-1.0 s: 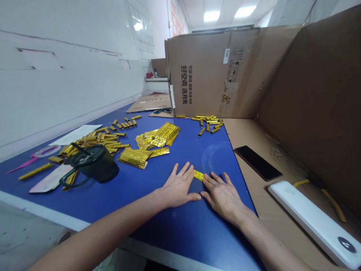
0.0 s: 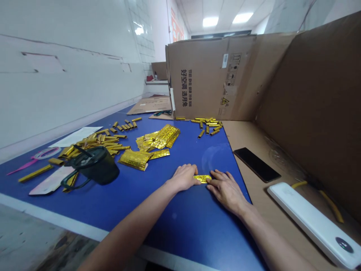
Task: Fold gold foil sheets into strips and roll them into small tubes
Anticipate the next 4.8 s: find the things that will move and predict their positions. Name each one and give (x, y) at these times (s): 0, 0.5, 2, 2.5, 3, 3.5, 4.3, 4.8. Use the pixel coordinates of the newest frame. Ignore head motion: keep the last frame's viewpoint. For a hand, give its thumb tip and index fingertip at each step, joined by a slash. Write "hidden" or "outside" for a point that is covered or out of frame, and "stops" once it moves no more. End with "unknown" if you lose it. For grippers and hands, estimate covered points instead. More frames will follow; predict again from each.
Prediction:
small gold foil strip: (202, 179) (207, 178) (207, 186) (209, 188) (211, 182) (210, 175) (208, 171) (211, 179)
left hand: (200, 183)/(197, 175) (205, 181)/(204, 180) (213, 178)/(211, 188) (210, 181)/(208, 192) (209, 182)/(206, 188) (204, 169)/(203, 175) (204, 170)/(201, 171) (213, 181)/(209, 182)
right hand: (209, 186)/(206, 181) (215, 176)/(213, 171) (213, 180)/(214, 187) (212, 181)/(213, 187) (218, 176)/(217, 182) (218, 175)/(218, 181) (226, 168)/(223, 180) (214, 178)/(216, 189)

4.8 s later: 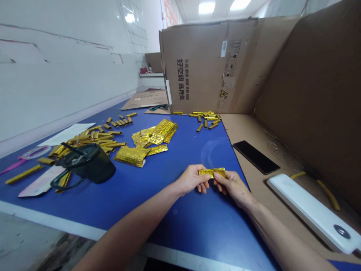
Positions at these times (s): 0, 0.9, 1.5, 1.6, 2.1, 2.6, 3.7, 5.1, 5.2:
left hand: (213, 175)/(209, 176) (210, 168)/(209, 177) (207, 170)/(207, 172) (204, 169)/(205, 171) (206, 174)/(208, 173) (208, 174)/(205, 165) (203, 172)/(203, 173) (200, 180)/(200, 178) (200, 178)/(199, 179)
right hand: (214, 172)/(216, 183) (214, 174)/(215, 185) (213, 176)/(212, 162) (215, 176)/(211, 165) (213, 176)/(212, 173) (221, 168)/(221, 167) (216, 175)/(214, 174) (215, 182)/(214, 182) (216, 180)/(214, 182)

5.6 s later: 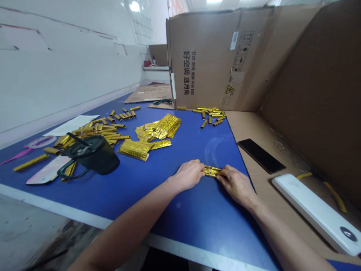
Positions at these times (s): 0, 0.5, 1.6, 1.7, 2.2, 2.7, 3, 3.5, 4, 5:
small gold foil strip: (211, 171) (212, 173) (214, 176) (214, 177) (213, 178) (210, 181) (211, 181) (211, 181) (212, 177) (216, 171)
left hand: (203, 172)/(203, 174) (203, 173)/(202, 176) (204, 176)/(205, 179) (204, 176)/(206, 180) (204, 176)/(206, 180) (204, 176)/(206, 178) (206, 177)/(205, 178) (205, 174)/(207, 176) (205, 173)/(208, 172) (214, 167)/(215, 165)
right hand: (219, 175)/(219, 179) (221, 171)/(217, 170) (220, 174)/(217, 173) (220, 176)/(219, 176) (222, 179)/(219, 181) (218, 183)/(217, 186) (218, 182)/(215, 183) (221, 179)/(217, 182) (222, 175)/(218, 177) (224, 170)/(221, 166)

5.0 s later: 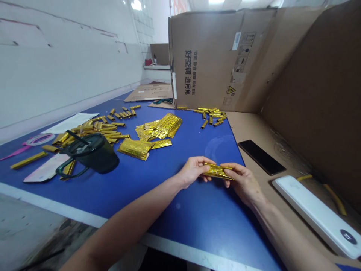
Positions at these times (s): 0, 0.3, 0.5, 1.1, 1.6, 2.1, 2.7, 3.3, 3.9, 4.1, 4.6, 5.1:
left hand: (214, 167)/(215, 165) (212, 169)/(215, 166) (214, 166)/(213, 167) (214, 170)/(213, 167) (211, 165)/(208, 164) (217, 177)/(214, 174) (217, 177)/(215, 172) (217, 181)/(217, 173) (215, 170)/(215, 170) (215, 171)/(216, 168) (217, 169)/(214, 169) (218, 170)/(214, 170)
right hand: (224, 171)/(222, 167) (229, 169)/(225, 169) (225, 170)/(222, 166) (222, 170)/(219, 171) (221, 172)/(220, 172) (222, 170)/(222, 170) (221, 171)/(220, 173) (222, 169)/(223, 175) (222, 169)/(220, 171) (222, 171)/(221, 169) (222, 172)/(220, 171) (222, 170)/(220, 172)

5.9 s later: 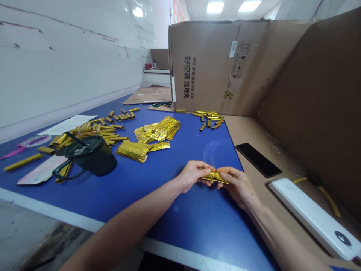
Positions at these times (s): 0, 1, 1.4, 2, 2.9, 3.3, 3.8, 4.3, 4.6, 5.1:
small gold foil strip: (214, 177) (212, 172) (215, 174) (216, 173) (213, 175) (214, 175) (214, 174) (214, 172) (215, 171) (208, 171)
left hand: (214, 171)/(215, 171) (212, 170)/(210, 169) (216, 174)/(214, 171) (213, 174)/(214, 173) (216, 175)/(214, 176) (215, 175)/(213, 178) (216, 177)/(216, 176) (213, 175)/(215, 170) (209, 172)/(215, 169) (211, 168)/(208, 160)
right hand: (221, 173)/(218, 171) (218, 175)/(216, 177) (220, 174)/(223, 168) (220, 173)/(223, 170) (217, 177)/(216, 173) (219, 173)/(219, 171) (218, 176)/(216, 172) (220, 175)/(217, 169) (222, 174)/(220, 170) (214, 178)/(211, 175)

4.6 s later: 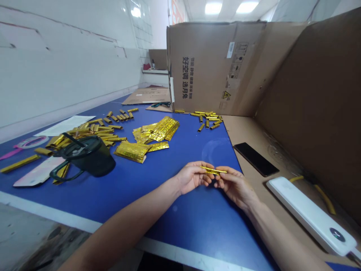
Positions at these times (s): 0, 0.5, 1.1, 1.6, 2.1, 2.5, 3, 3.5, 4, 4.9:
small gold foil strip: (213, 171) (206, 170) (207, 171) (215, 165) (212, 165) (211, 165) (202, 160) stops
left hand: (207, 172)/(213, 168) (209, 168)/(207, 160) (210, 166)/(208, 166) (214, 159)/(213, 164) (212, 160)/(213, 155) (211, 158)/(210, 159) (206, 155)/(204, 156) (207, 155)/(205, 157) (207, 155)/(205, 158) (204, 154)/(200, 156)
right hand: (221, 174)/(218, 169) (212, 178)/(209, 175) (209, 179)/(209, 189) (219, 171)/(213, 169) (215, 169)/(215, 180) (214, 171)/(212, 178) (204, 160)/(204, 170) (204, 162)/(205, 172) (204, 162)/(205, 172) (206, 162)/(203, 169)

